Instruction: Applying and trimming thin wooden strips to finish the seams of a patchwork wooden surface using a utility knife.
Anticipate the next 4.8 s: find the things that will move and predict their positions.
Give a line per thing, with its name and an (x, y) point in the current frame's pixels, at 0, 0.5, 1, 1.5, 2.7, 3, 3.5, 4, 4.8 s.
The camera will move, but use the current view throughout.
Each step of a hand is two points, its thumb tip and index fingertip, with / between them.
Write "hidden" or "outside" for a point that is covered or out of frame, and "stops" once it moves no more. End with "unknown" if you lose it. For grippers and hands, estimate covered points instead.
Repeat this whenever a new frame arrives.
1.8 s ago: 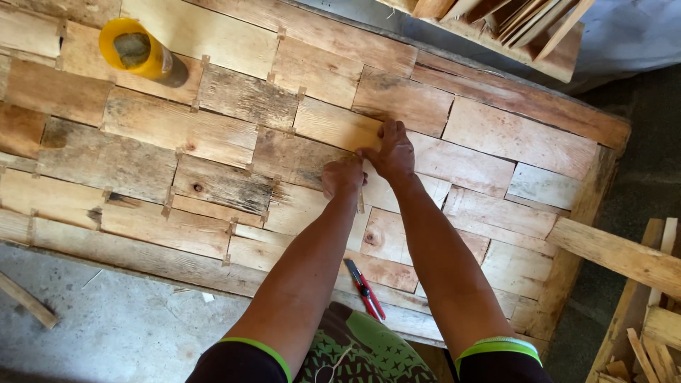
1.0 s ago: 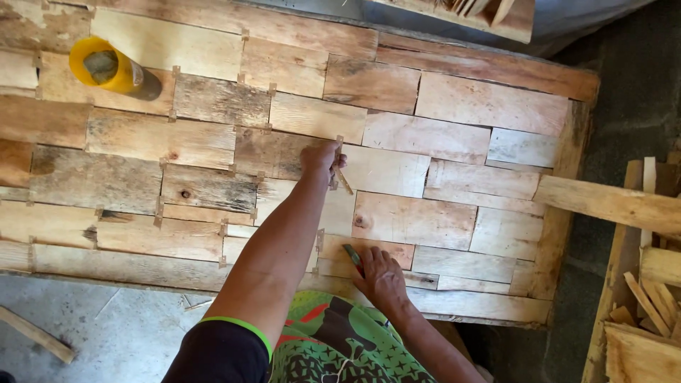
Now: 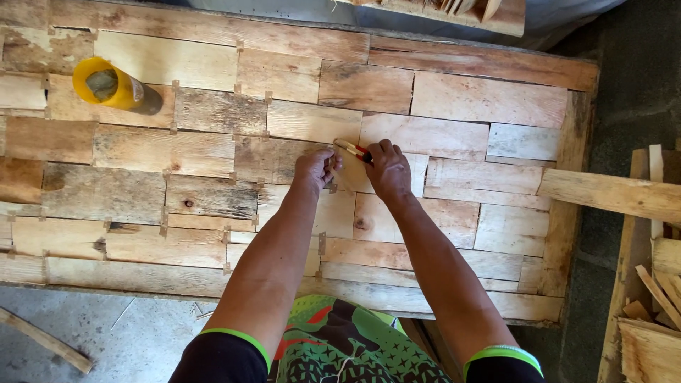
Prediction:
red utility knife: (363, 155) (360, 159) (360, 160) (398, 148) (374, 114) (368, 114) (357, 118) (366, 114) (366, 112)
short thin tan strip of tape: (333, 170) (332, 171) (330, 170) hidden (190, 262) (190, 258) (192, 258) stops
left hand: (332, 150)/(335, 151) (329, 148)/(332, 149) (327, 148)/(331, 150) (206, 189)/(209, 191) (242, 256)/(214, 246) (241, 256)/(217, 244) stops
right hand: (366, 163)/(371, 152) (366, 168)/(368, 157) (363, 168)/(365, 157) (397, 162)/(419, 141) (353, 120)/(359, 121) (348, 121)/(357, 122) (339, 133)/(347, 132) (345, 126)/(354, 124) (348, 123)/(357, 125)

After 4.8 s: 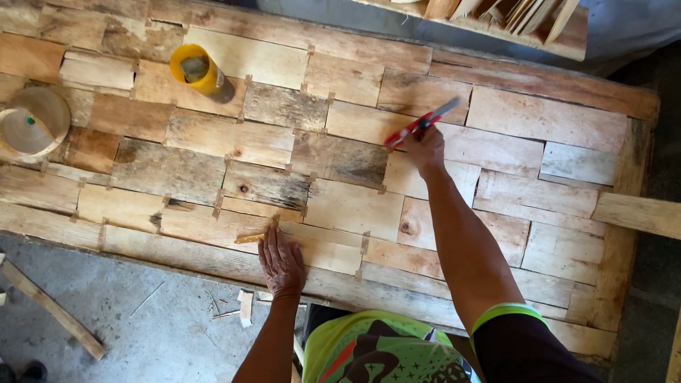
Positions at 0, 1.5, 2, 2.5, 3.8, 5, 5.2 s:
red utility knife: (422, 122) (388, 205) (377, 236) (378, 262) (394, 235) (428, 169) (426, 157)
short thin tan strip of tape: (253, 237) (287, 234) (283, 233) (283, 234) (281, 228) (241, 250) (241, 248)
left hand: (295, 241)/(277, 225) (300, 259)/(297, 236) (299, 264)/(302, 244) (302, 268)/(301, 241) (307, 264)/(303, 238) (293, 256)/(268, 240) (293, 256)/(272, 240)
right hand: (404, 131)/(412, 134) (372, 218)/(377, 217) (363, 249)/(369, 247) (363, 273)/(370, 273) (377, 247)/(384, 241) (411, 179)/(418, 177) (412, 168)/(416, 168)

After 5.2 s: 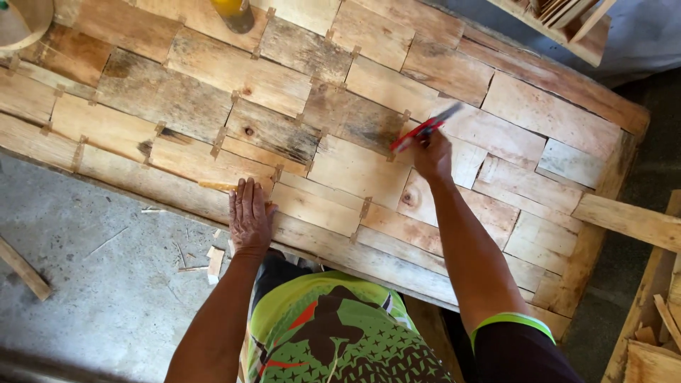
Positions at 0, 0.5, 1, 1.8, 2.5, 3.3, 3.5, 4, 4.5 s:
red utility knife: (426, 128) (451, 91) (374, 60) (383, 59) (401, 28) (402, 17) (394, 22) (397, 31) (373, 11)
right hand: (410, 137)/(414, 137) (430, 89)/(435, 90) (353, 75)/(366, 73) (363, 71)/(375, 71) (380, 36)/(385, 38) (375, 34)/(386, 34) (372, 37)/(384, 36) (375, 43)/(385, 46) (350, 22)/(360, 21)

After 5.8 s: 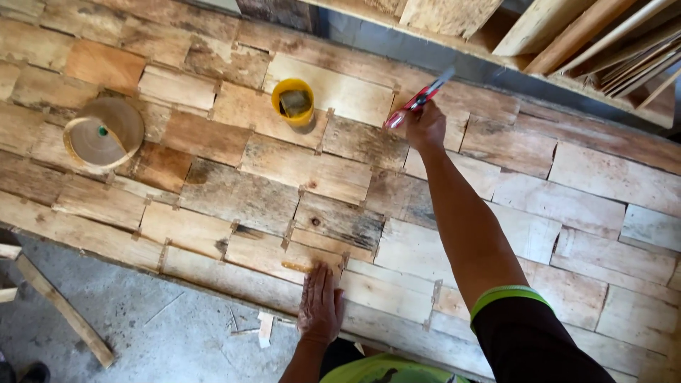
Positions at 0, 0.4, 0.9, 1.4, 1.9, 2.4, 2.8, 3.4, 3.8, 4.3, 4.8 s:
red utility knife: (419, 99) (421, 105) (418, 103) (434, 72) (432, 72) (364, 91) (360, 86) (351, 111) (346, 133) (344, 133) (340, 141)
short thin tan strip of tape: (300, 267) (300, 266) (302, 268) (302, 265) (304, 264) (306, 266) (305, 267) (300, 269) (220, 276) (160, 251) (143, 248)
left hand: (342, 290)/(329, 268) (342, 290)/(329, 267) (341, 290)/(330, 267) (343, 289)/(331, 267) (344, 289)/(332, 268) (346, 289)/(335, 267) (346, 291)/(335, 269) (334, 304)/(325, 275) (276, 297)/(248, 274) (239, 264)/(194, 240) (216, 260)/(175, 237)
right hand: (401, 109)/(413, 109) (400, 116)/(412, 117) (400, 111)/(408, 111) (413, 78)/(426, 78) (410, 77)/(424, 74) (348, 106)/(359, 103) (342, 99)/(357, 96) (336, 125)/(348, 128) (323, 146)/(339, 145) (322, 143)/(336, 143) (322, 144)/(338, 151)

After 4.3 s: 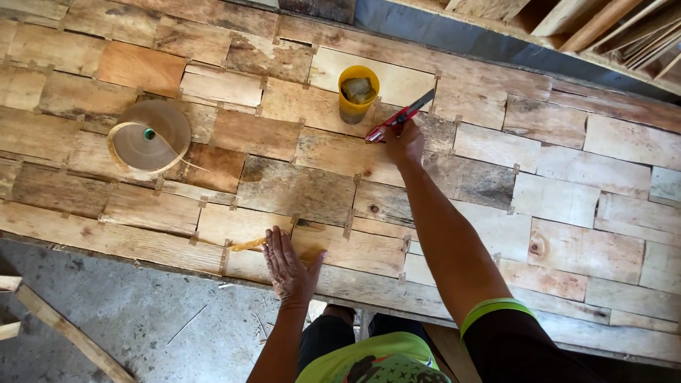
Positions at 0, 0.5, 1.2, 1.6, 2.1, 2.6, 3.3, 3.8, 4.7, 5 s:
red utility knife: (401, 116) (398, 124) (394, 114) (388, 135) (381, 157) (389, 162) (388, 156) (388, 159) (381, 188) (388, 185)
short thin tan strip of tape: (249, 245) (229, 244) (229, 240) (227, 243) (232, 241) (231, 243) (233, 245) (234, 242) (239, 238) (239, 235)
left hand: (325, 250)/(282, 230) (301, 248)/(259, 230) (298, 248)/(259, 229) (296, 248)/(258, 230) (297, 248)/(260, 227) (296, 247)/(260, 228) (294, 249)/(259, 229) (295, 248)/(259, 228) (297, 246)/(262, 225) (298, 243)/(261, 223)
right hand: (381, 127)/(392, 127) (381, 128)/(396, 134) (382, 119)/(396, 121) (369, 144)/(379, 143) (366, 164)/(378, 166) (370, 167)/(383, 169) (370, 160)/(385, 164) (369, 167)/(383, 169) (368, 195)/(377, 194) (361, 204)/(373, 199)

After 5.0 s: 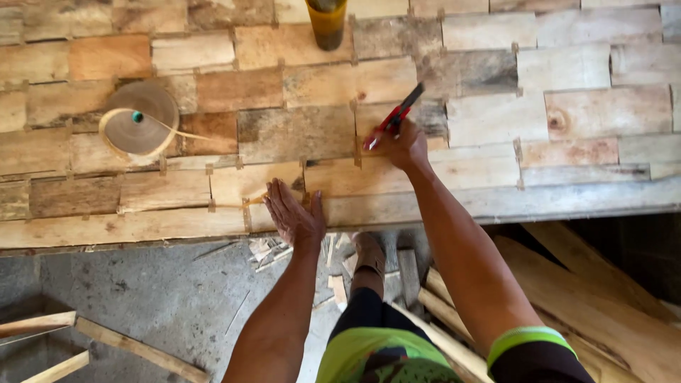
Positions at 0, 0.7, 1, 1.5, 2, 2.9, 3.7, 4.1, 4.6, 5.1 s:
red utility knife: (394, 117) (384, 144) (431, 145) (466, 132) (459, 132) (445, 168) (462, 172) (459, 166) (453, 162) (339, 154)
short thin tan strip of tape: (261, 199) (266, 204) (264, 206) (266, 202) (266, 205) (269, 192) (350, 180) (310, 206) (265, 272) hidden
left hand: (319, 195)/(279, 183) (324, 195)/(281, 185) (323, 196)/(280, 183) (323, 195)/(283, 183) (324, 194)/(284, 182) (331, 188)/(291, 172) (408, 206)/(371, 167) (383, 217)/(333, 187) (326, 267)/(287, 254) (322, 258)/(306, 255)
right hand: (372, 144)/(383, 137) (365, 170)/(375, 164) (409, 153)/(414, 151) (443, 143)/(453, 142) (439, 141)/(447, 143) (433, 185)/(438, 180) (446, 181)/(448, 183) (443, 177)/(446, 176) (435, 173)/(444, 172) (322, 173)/(331, 167)

